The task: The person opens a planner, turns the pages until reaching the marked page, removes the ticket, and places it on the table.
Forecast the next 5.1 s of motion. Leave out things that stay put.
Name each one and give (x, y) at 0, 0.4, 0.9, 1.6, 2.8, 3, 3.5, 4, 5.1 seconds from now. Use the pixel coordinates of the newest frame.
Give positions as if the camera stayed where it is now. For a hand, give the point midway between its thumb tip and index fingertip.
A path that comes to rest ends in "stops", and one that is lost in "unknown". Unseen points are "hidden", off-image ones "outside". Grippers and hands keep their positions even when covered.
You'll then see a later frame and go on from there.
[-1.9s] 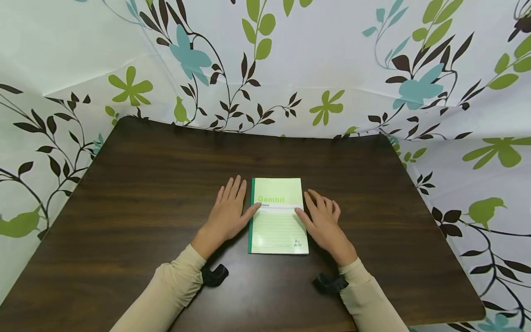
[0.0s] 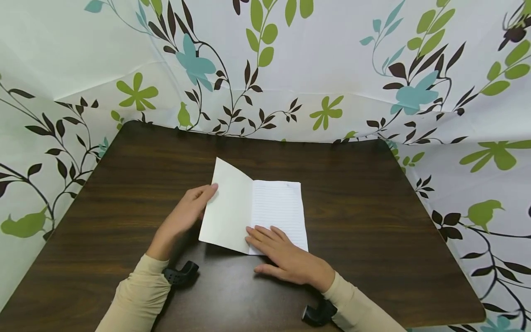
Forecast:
left hand: (214, 194) (199, 201) (194, 212) (196, 213) (196, 213) (197, 213) (197, 208) stops
right hand: (247, 255) (264, 237) (282, 216) (290, 205) (288, 193) (278, 205) (263, 225) (248, 229) (227, 243)

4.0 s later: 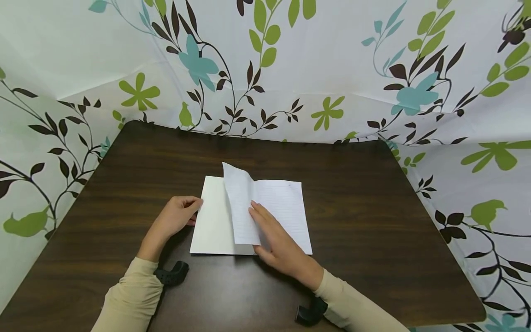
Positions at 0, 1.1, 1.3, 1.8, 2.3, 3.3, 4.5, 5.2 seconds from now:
right hand: (250, 229) (229, 243) (242, 230) (286, 201) (292, 198) (290, 190) (247, 232) (235, 252)

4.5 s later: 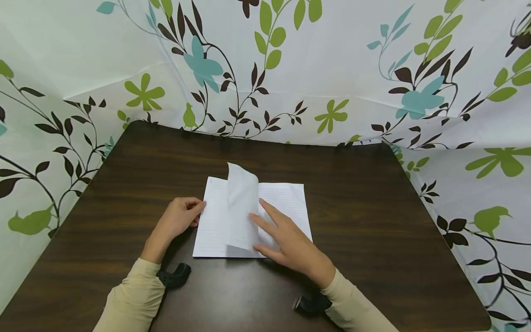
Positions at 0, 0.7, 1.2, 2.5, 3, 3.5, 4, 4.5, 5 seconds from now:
right hand: (249, 234) (237, 253) (259, 227) (298, 198) (298, 193) (289, 199) (285, 211) (273, 229) (254, 249)

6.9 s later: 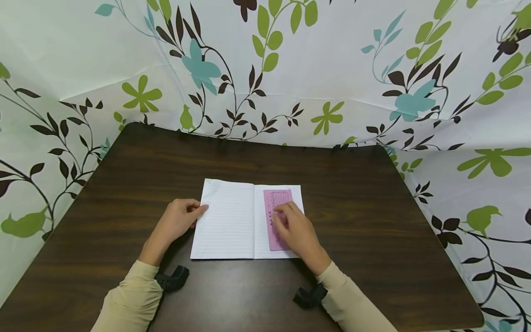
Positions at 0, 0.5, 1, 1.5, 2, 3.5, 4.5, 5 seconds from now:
green-covered notebook: (252, 220) (252, 220) (253, 220) (252, 220) (253, 221) (253, 220) (278, 218) (290, 220)
pink paper ticket: (278, 217) (282, 219) (282, 219) (282, 218) (301, 214) (341, 210) stops
left hand: (200, 212) (200, 212) (200, 212) (200, 212) (200, 213) (199, 212) (252, 182) (286, 189)
right hand: (270, 216) (292, 212) (291, 211) (291, 215) (311, 208) (301, 206) stops

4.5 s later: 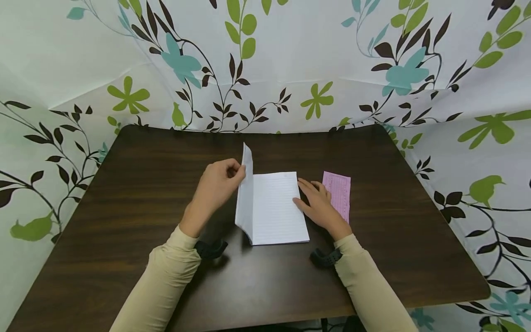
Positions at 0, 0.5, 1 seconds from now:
green-covered notebook: (267, 207) (280, 207) (277, 204)
left hand: (239, 173) (274, 177) (296, 196)
right hand: (294, 191) (295, 191) (307, 178)

